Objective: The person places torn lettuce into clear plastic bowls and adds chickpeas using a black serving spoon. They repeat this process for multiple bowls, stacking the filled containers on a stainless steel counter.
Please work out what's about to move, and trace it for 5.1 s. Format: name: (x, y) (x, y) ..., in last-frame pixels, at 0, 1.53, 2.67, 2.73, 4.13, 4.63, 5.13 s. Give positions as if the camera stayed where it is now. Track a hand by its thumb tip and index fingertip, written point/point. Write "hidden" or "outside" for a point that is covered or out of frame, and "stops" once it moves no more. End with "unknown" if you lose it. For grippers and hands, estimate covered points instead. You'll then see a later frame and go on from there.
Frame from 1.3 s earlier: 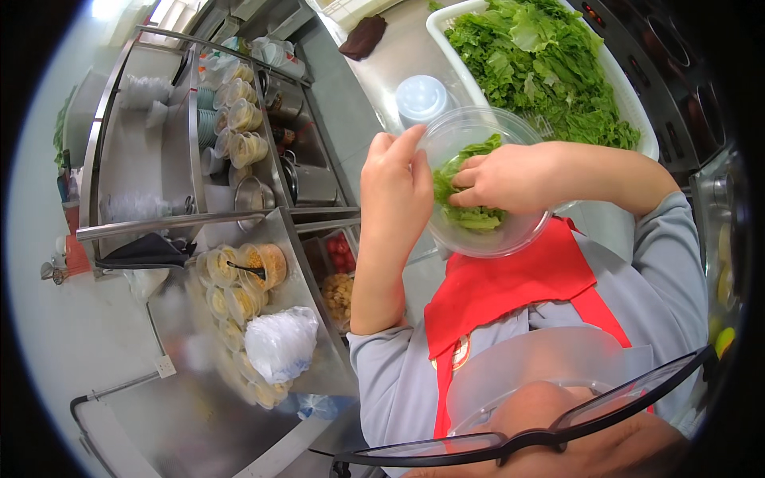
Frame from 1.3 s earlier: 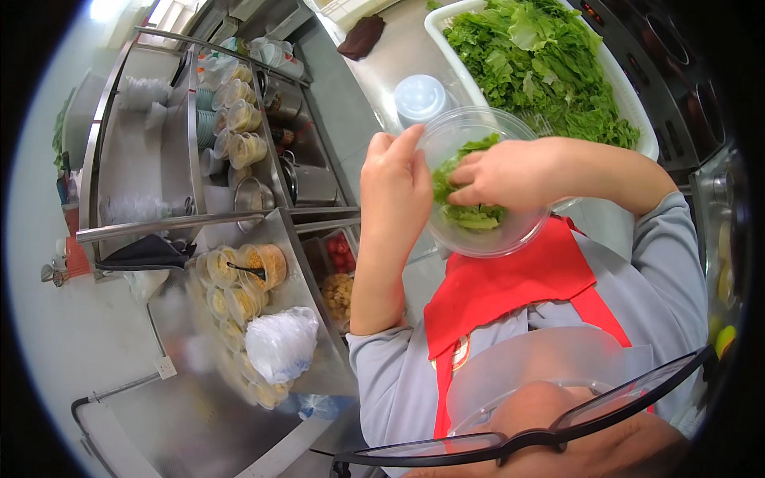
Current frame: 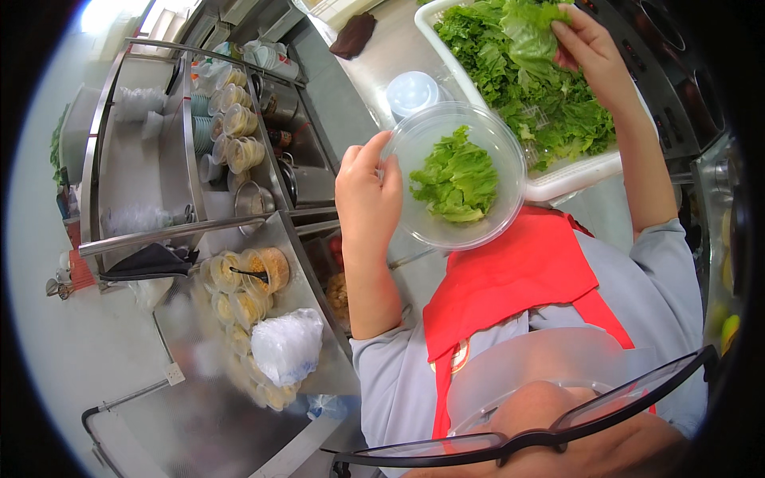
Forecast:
clear plastic bowl: (454, 176) (452, 170) (451, 168) (445, 164) (422, 108) stops
torn lettuce leaf: (533, 30) (455, 167) (458, 171) (451, 166) hidden (421, 112) (421, 112)
left hand: (389, 161)/(386, 137) (397, 161)/(385, 139) (442, 222)/(435, 192) (441, 214)/(432, 184) (481, 158)/(455, 156) (512, 182)/(489, 179) (297, 256)/(313, 250)
right hand: (551, 30)/(541, 21) (567, 167)/(571, 155) (482, 226)/(498, 146) (471, 215)/(494, 140) (632, 254)/(628, 260) (626, 279)/(625, 279) (572, 228)/(571, 225)

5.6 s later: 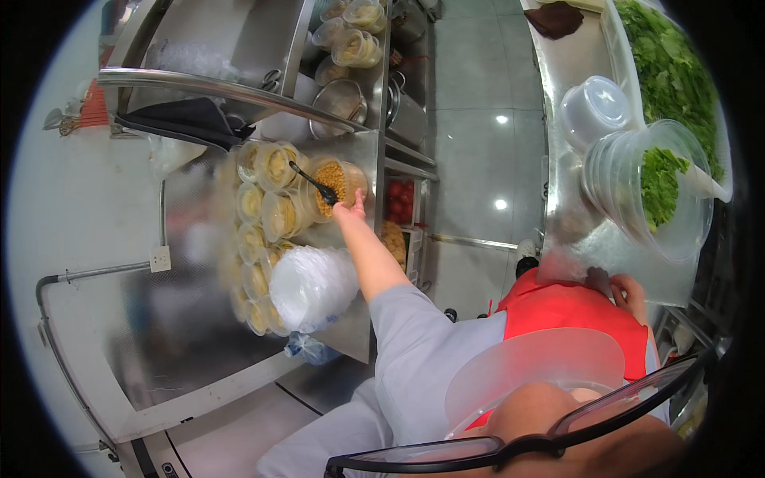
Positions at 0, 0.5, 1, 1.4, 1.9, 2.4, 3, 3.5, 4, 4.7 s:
clear tub of chickpeas: (337, 188) (501, 254) (660, 261) (673, 245) stops
black serving spoon: (317, 185) (501, 247) (659, 258) (673, 243) (685, 238) (675, 248) (659, 254) (669, 256) (676, 259) (681, 261)
clear plastic bowl: (667, 189) (667, 189) (667, 189) (667, 193) (675, 314) (616, 263) (631, 271) hidden hidden hidden
clear plastic bowl: hidden hidden hidden hidden (631, 174) (631, 174) (658, 192) (636, 287) (630, 271) (661, 286)
clear plastic bowl: hidden hidden hidden hidden hidden hidden hidden (631, 180) (631, 180) (637, 249)
torn lettuce leaf: (660, 185) (660, 185) (660, 185) (665, 194) (676, 302) (617, 264) (631, 270) hidden hidden hidden
left hand: (340, 200)/(355, 196) (480, 293)/(475, 265) (623, 263)/(609, 241) (632, 203)/(618, 221) (607, 326)/(602, 336) (586, 261)/(572, 258) (629, 199)/(625, 219) (599, 277)/(595, 291) (597, 257)/(588, 266) (612, 272)/(607, 291)
right hand: (614, 288)/(614, 283) (628, 292)/(625, 286) (675, 276)/(683, 253) (677, 270)/(680, 264) (687, 264)/(689, 264) (681, 268)/(680, 259) (677, 276)/(671, 271) (676, 274)/(675, 266) (684, 291)/(686, 279) (689, 285)/(685, 279)

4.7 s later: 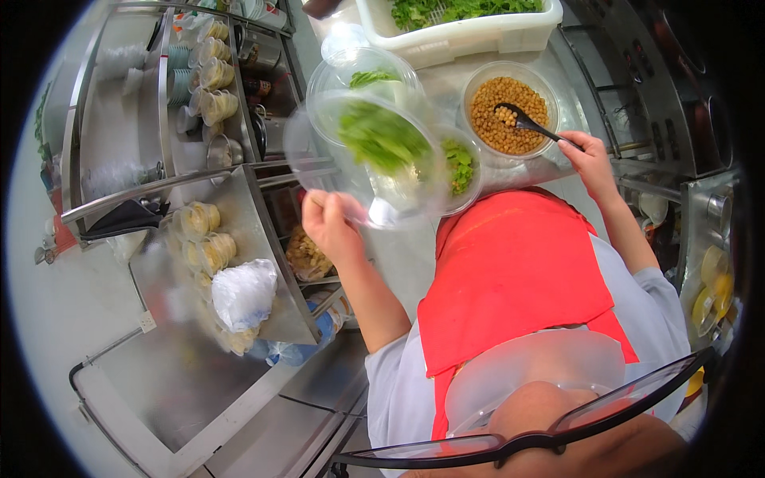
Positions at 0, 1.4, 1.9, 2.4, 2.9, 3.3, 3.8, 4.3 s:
black serving spoon: (528, 123) (500, 140) (517, 133) (499, 141) (522, 138) (534, 122) (527, 115) (512, 104)
clear plastic bowl: (366, 81) (440, 175) (439, 174) hidden hidden hidden hidden hidden
clear plastic bowl: hidden (370, 95) (365, 84) (440, 177) (440, 175) (440, 175) hidden hidden
clear plastic bowl: hidden hidden hidden (374, 96) (373, 90) (372, 101) (441, 181) (443, 174)
left hand: (332, 192)/(334, 210) (399, 190)/(400, 206) (333, 123)/(343, 137) (394, 184)/(389, 202) (346, 115)/(351, 127) (336, 123)/(343, 136) (382, 173)/(380, 191) (354, 112)/(357, 123)
right hand: (561, 143)/(555, 139) (555, 163)/(546, 149) (539, 148)/(539, 138) (561, 174)/(551, 156) (544, 151)/(543, 144) (567, 142)/(563, 138) (580, 148)/(571, 134) (549, 124)/(544, 115)

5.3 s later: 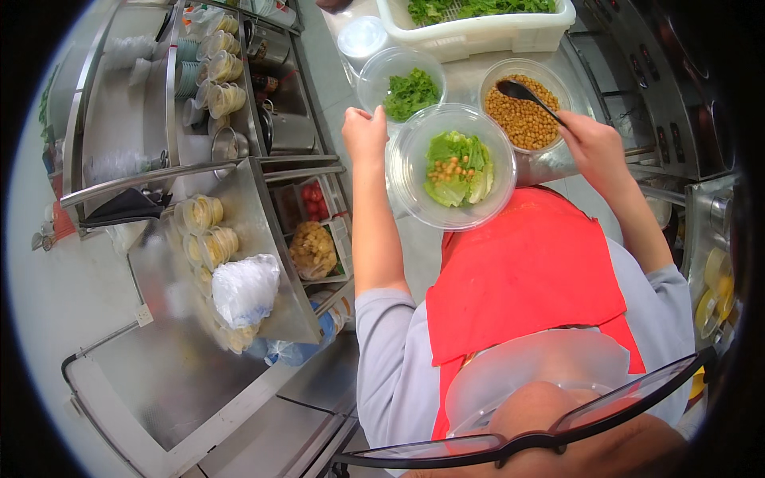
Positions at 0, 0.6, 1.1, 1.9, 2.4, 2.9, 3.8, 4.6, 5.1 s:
black serving spoon: (530, 98) (555, 116) (534, 100) (572, 93) (529, 130) (555, 120) (535, 113) (523, 131) (523, 131)
clear plastic bowl: (403, 87) (349, 119) (452, 169) hidden hidden hidden hidden hidden hidden
clear plastic bowl: hidden hidden (406, 92) (424, 157) (445, 164) (445, 164) hidden hidden hidden
clear plastic bowl: hidden hidden hidden hidden (406, 89) (381, 89) (463, 161) hidden hidden
stack of filled clear bowls: hidden hidden hidden hidden hidden hidden hidden (388, 159) (198, 156)
left hand: (376, 104)/(366, 116) (311, 155)/(308, 170) (371, 111)/(368, 129) (347, 154)/(336, 172) (390, 113)/(375, 121) (350, 120)/(348, 124) (388, 161)/(396, 159) (382, 165)/(390, 154) (208, 182)/(220, 162)
right hand: (566, 127)/(560, 114) (591, 137)/(585, 132) (561, 124)/(563, 125) (623, 135)/(612, 121) (553, 152)/(559, 150) (584, 143)/(579, 141) (559, 129)/(555, 112) (449, 184)/(450, 144) (240, 160)/(246, 144)

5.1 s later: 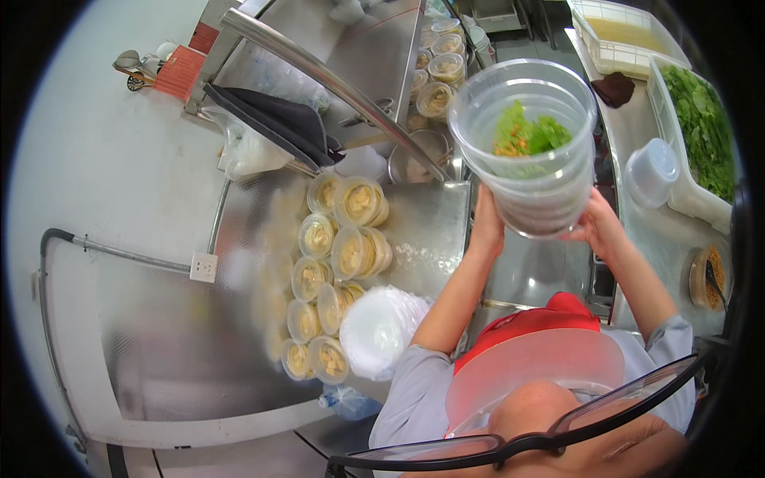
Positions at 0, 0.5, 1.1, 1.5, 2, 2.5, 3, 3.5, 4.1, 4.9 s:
clear tub of chickpeas: (708, 278) (708, 278) (708, 278) (708, 278) (708, 278) (708, 278) (708, 278) (684, 308) (526, 246) (433, 252)
black serving spoon: (714, 282) (714, 282) (714, 282) (714, 282) (714, 282) (714, 282) (714, 282) (693, 314) (541, 246) (414, 256)
white basket of lettuce: (696, 137) (696, 137) (696, 137) (696, 137) (696, 137) (696, 137) (696, 137) (696, 137) (696, 137) (711, 173)
stack of filled clear bowls: (528, 146) (410, 11) outside (332, 7) (344, 4) stops
left hand: (484, 181)/(498, 169) (375, 93)/(343, 82) (346, 84)/(303, 103) (349, 126)/(310, 150) (341, 94)/(302, 106) (347, 78)/(304, 76) (578, 210)/(580, 188) (645, 332)/(635, 317) (515, 282)/(515, 275) (606, 226)/(584, 201)
right hand: (576, 195)/(567, 180) (464, 21)/(457, 28) (371, 10)/(375, 12) (338, 22)/(350, 20) (364, 22)/(363, 13) (561, 210)/(562, 202) (686, 311)/(681, 319) (679, 333)/(683, 327) (595, 312)/(601, 278) (702, 242)/(708, 232)

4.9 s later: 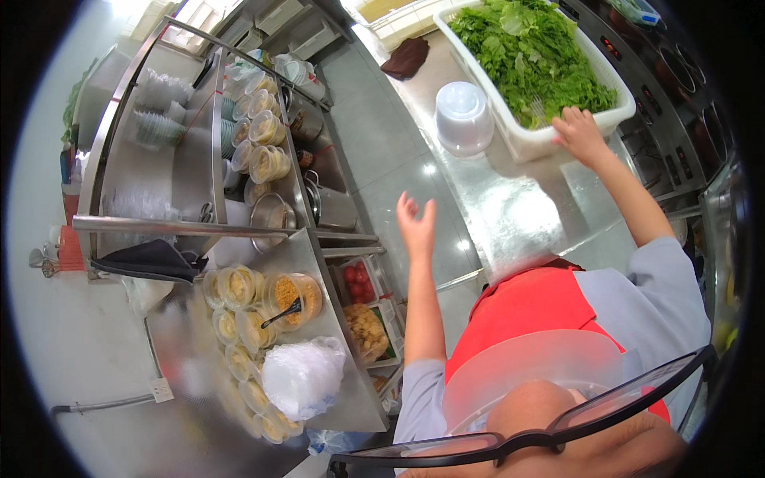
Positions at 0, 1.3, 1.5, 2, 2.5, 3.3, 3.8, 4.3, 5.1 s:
white basket of lettuce: (533, 66) (574, 110) (581, 125) stops
clear plastic bowl: (463, 114) (463, 176) (510, 217) (521, 231) (524, 234) (526, 228) (521, 231) (527, 228) (530, 217)
handful of torn lettuce: hidden hidden (613, 144) (601, 128) (524, 223) stops
small torn lettuce piece: hidden hidden hidden hidden hidden (589, 180) (515, 235) (522, 226) (522, 226)
left hand: (428, 205)/(399, 195) (439, 189)/(434, 174) (470, 224)/(498, 230) (495, 235)/(482, 230) (496, 242)/(483, 228) (513, 236)/(518, 232) (478, 235)/(479, 224) (493, 230)/(485, 220) (487, 176)/(462, 156)
right hand: (557, 140)/(559, 125) (613, 168)/(617, 152) (613, 137)/(611, 116) (613, 139)/(606, 122) (574, 167)/(564, 148) (605, 182)/(614, 178) (526, 239)/(517, 238) (574, 166)/(571, 163) (594, 129)/(581, 95)

